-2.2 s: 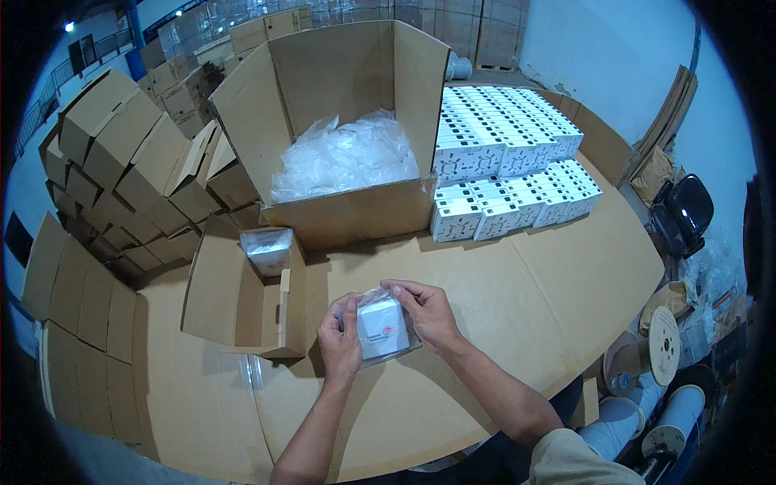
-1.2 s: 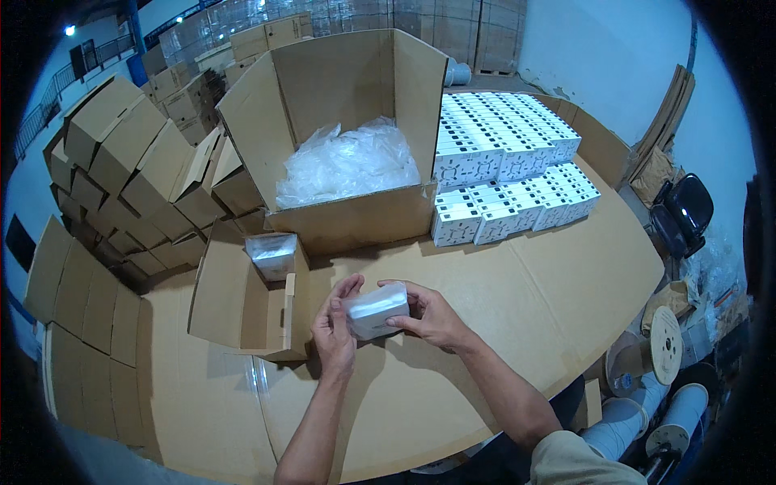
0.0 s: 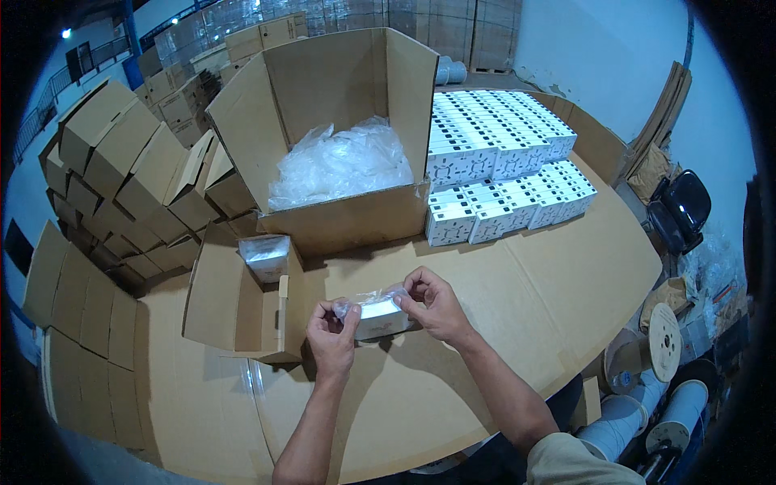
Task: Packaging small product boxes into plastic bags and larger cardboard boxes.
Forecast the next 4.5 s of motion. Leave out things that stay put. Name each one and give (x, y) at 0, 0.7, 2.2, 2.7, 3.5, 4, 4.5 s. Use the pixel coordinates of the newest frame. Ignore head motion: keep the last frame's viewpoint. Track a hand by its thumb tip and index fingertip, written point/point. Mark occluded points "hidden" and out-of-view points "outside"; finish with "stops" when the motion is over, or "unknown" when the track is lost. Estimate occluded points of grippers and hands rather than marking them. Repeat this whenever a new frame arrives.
white product box in clear plastic bag: (377, 319) (377, 318) (370, 297) (277, 239) (266, 270) stops
left hand: (357, 307)/(347, 309) (359, 308)/(341, 302) (375, 330)/(341, 299) (382, 408)/(354, 379) (376, 414)/(350, 386) (382, 403)/(356, 372) (389, 307)/(369, 277)
right hand: (395, 299)/(404, 296) (392, 318)/(384, 300) (397, 295)/(388, 281) (315, 245)/(313, 225) (288, 266)/(278, 260) (288, 274)/(280, 253) (477, 247)/(474, 215)

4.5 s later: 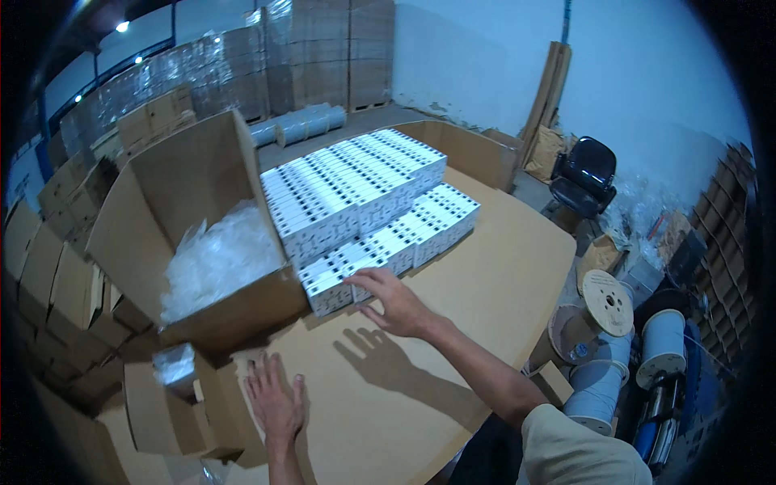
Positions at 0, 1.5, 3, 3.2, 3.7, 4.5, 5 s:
white product box with red logo: hidden (418, 218) (273, 368) (279, 372) (284, 372) (277, 373) (277, 373)
left hand: (302, 383)/(274, 359) (289, 382)/(270, 359) (272, 387)/(259, 370) (276, 390)/(263, 376) (281, 393)/(263, 373) (196, 244)/(196, 238) (196, 249)/(191, 241)
right hand: (360, 308)/(347, 280) (431, 227)/(427, 212) (311, 368)/(305, 349) (313, 369)/(306, 349) (321, 371)/(309, 350) (341, 359)/(328, 341) (336, 365)/(323, 346)

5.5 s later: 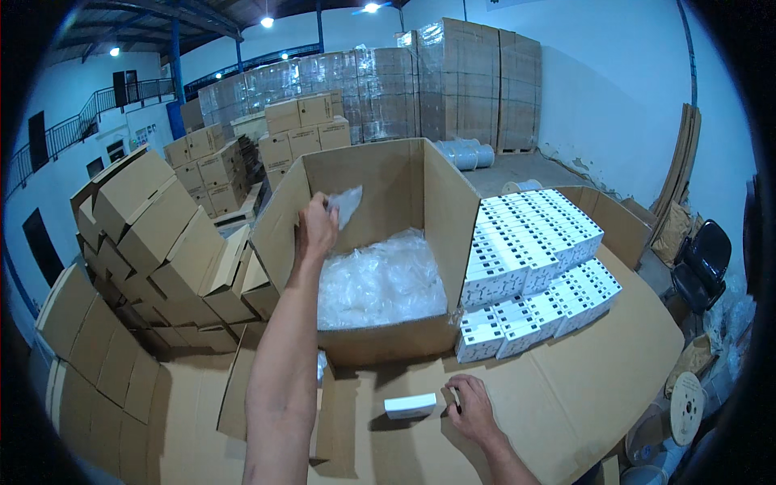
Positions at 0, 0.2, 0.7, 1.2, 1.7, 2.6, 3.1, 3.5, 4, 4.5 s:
clear plastic bag: (344, 206) (344, 186) (387, 373) (406, 423) (396, 428) (384, 430) (406, 442) (416, 444) (397, 420) (403, 419)
left hand: (335, 208)/(330, 204) (335, 193)/(327, 191) (378, 384)/(373, 383) (410, 431)/(399, 431) (370, 420)/(367, 425) (359, 425)/(371, 424) (374, 426)/(380, 427) (387, 424)/(389, 429) (392, 429)/(377, 414) (387, 426)/(390, 420)
right hand: (454, 404)/(451, 386) (455, 401)/(452, 384) (462, 398)/(460, 393) (417, 436)/(423, 420) (425, 439)/(430, 439) (405, 454)/(422, 453) (431, 450)/(436, 428) (428, 451)/(434, 444) (415, 453)/(412, 440) (439, 444)/(451, 437)

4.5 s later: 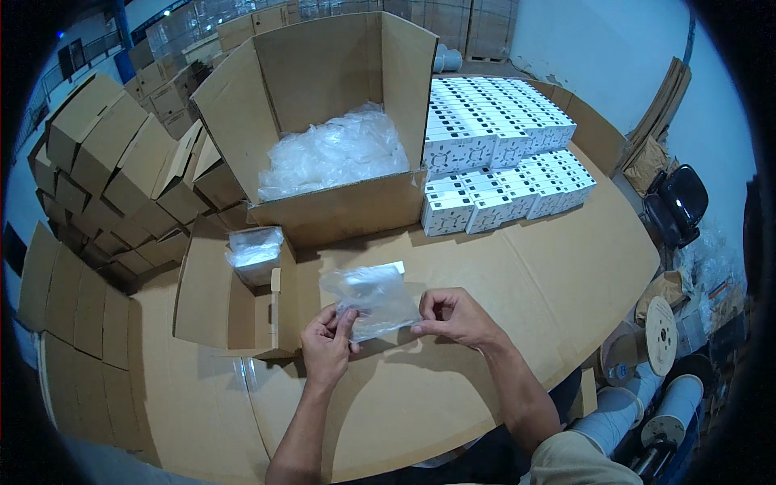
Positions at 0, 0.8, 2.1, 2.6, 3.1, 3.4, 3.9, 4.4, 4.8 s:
clear plastic bag: (371, 302) (393, 326) (384, 321) (384, 321) (388, 320) (386, 323) stops
left hand: (355, 312)/(358, 306) (370, 320)/(365, 304) (352, 319)/(356, 315) (371, 314)/(365, 311) (390, 325)/(375, 316) (388, 323)/(370, 316) (385, 320)/(369, 317) (404, 337)/(383, 316) (403, 338)/(390, 320)
right hand: (413, 330)/(426, 321) (410, 302)/(411, 303) (408, 300)/(405, 310) (408, 300)/(405, 305) (411, 294)/(411, 273) (399, 304)/(399, 293) (397, 320)/(399, 310) (387, 317)/(388, 304) (391, 309)/(397, 305)

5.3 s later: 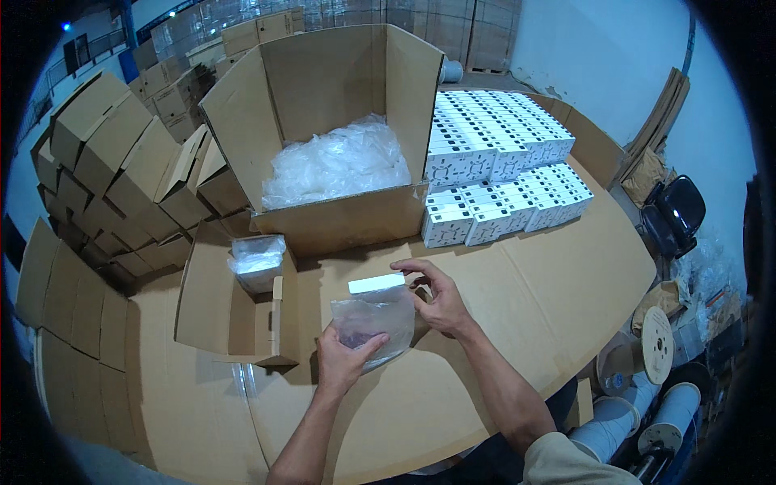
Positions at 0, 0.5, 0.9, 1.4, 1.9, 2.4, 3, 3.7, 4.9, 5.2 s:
white product box with red logo: (377, 290) (392, 264) (403, 256) (391, 289) (391, 303) (383, 318) (368, 328) (366, 319) (377, 321) (377, 321)
clear plastic bag: (373, 329) (375, 327) (381, 333) (387, 334) (387, 337) (386, 343) (372, 327) (364, 313) (374, 317) (374, 315)
left hand: (386, 338)/(365, 320) (388, 339)/(367, 319) (391, 343)/(373, 323) (392, 342)/(373, 321) (392, 340)/(374, 321) (382, 329)/(374, 320) (329, 309)/(344, 296) (316, 304)/(325, 276) (363, 315)/(361, 314) (360, 307)/(350, 312)
right hand: (406, 292)/(400, 266) (416, 278)/(423, 260) (432, 276)/(445, 265) (421, 286)/(432, 276) (420, 287)/(425, 280) (405, 298)/(408, 291) (395, 298)/(394, 296) (380, 329)/(379, 299) (396, 314)/(394, 310) (394, 304)/(404, 303)

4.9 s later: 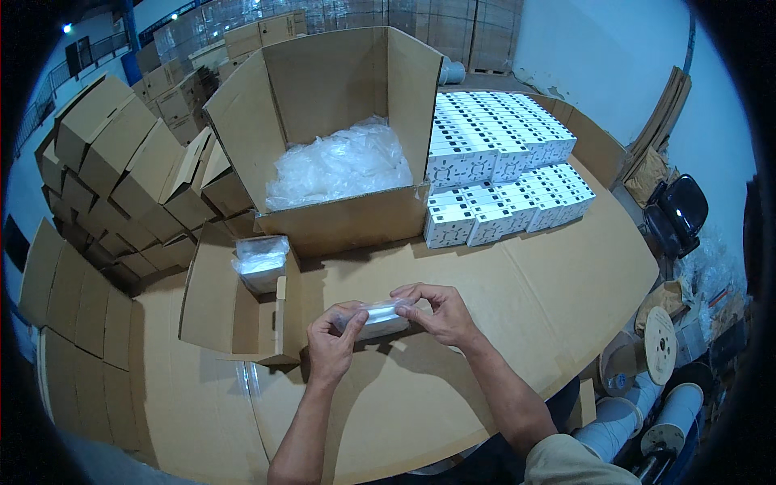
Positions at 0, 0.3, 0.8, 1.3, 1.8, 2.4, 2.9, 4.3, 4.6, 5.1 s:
white product box with red logo: (380, 320) (380, 321) (378, 319) (381, 319) (383, 320) (377, 318) (377, 301) (262, 275) stops
clear plastic bag: (377, 316) (376, 315) (375, 315) (379, 319) (382, 320) (376, 318) (377, 301) (260, 273) stops
left hand: (365, 314)/(364, 314) (363, 307)/(353, 312) (362, 306)/(348, 302) (364, 312)/(345, 295) (380, 323)/(371, 301) (381, 318)/(370, 308) (380, 329)/(354, 303) (375, 431)/(351, 401) unknown
right hand: (398, 313)/(396, 310) (397, 304)/(406, 303) (397, 322)/(387, 313) (394, 323)/(389, 305) (397, 323)/(390, 305) (398, 318)/(388, 297) (402, 302)/(393, 285) (284, 276)/(278, 264) (287, 274)/(280, 269) (288, 286)/(280, 262)

